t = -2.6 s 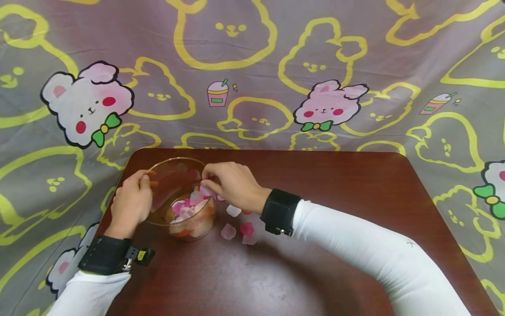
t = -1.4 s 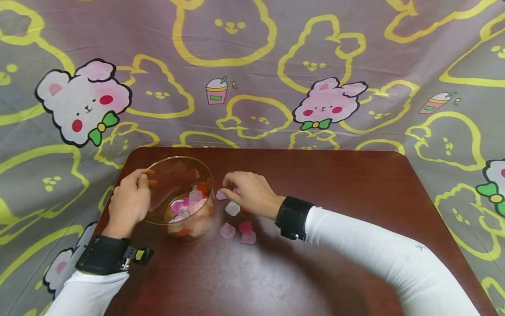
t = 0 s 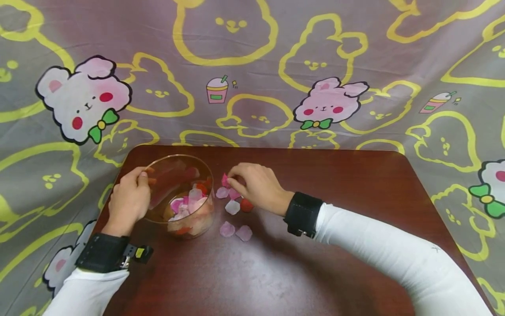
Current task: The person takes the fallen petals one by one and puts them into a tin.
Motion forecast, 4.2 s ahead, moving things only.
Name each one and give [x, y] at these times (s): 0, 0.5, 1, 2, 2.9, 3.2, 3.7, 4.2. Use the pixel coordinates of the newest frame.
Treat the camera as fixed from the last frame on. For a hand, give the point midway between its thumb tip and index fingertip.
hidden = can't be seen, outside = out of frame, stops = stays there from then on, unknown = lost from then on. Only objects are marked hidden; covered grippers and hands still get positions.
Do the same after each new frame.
deep pink petal: [225, 181] [194, 188] [200, 203] stops
pale pink petal: [244, 233] [244, 233] [244, 233] [242, 233] [209, 183] [193, 193] [169, 215] [169, 215]
right hand: [218, 182] [191, 189] [199, 180] [236, 231] [202, 181] [189, 189] [188, 190] [204, 190]

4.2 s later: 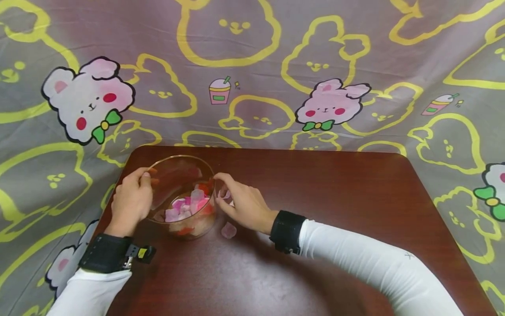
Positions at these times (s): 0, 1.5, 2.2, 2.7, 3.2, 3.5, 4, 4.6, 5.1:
pale pink petal: [229, 230] [214, 176] [193, 194] hidden hidden hidden hidden hidden hidden
red petal: [248, 207] [248, 207] [248, 207] [248, 207] [249, 207] [250, 194] [199, 172] [202, 188] [203, 198]
right hand: [207, 190] [204, 178] [201, 174] [234, 197] [241, 206] [237, 192] [191, 172] [189, 180] [230, 182]

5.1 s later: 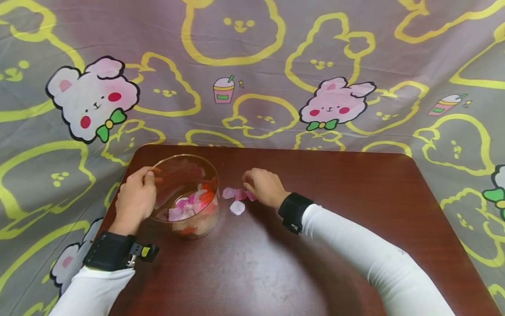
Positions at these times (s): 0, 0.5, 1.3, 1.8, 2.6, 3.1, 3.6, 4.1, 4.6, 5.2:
magenta petal: [252, 197] [259, 196] [210, 172] [198, 196] hidden hidden hidden hidden hidden hidden
bunch of pink and white petals: [238, 193] [238, 193] [238, 193] [238, 193] [238, 193] [252, 192] [234, 167] [197, 182] [201, 196] [201, 196]
right hand: [234, 182] [250, 196] [203, 174] [193, 190] [246, 194] [255, 194] [231, 170] [196, 184] [201, 179] [231, 191]

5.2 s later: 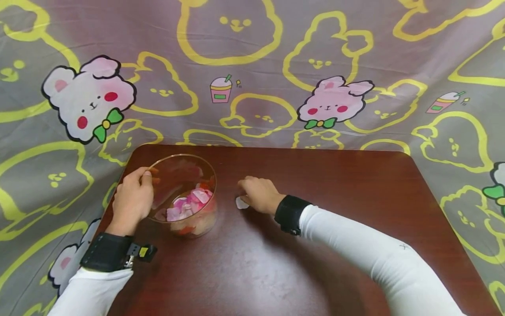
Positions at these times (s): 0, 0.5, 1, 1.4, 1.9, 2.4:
white petal: [241, 203] [240, 204] [234, 188] [205, 169] [188, 190] [186, 188]
right hand: [230, 191] [237, 202] [230, 188] [205, 171] [192, 189] [190, 184]

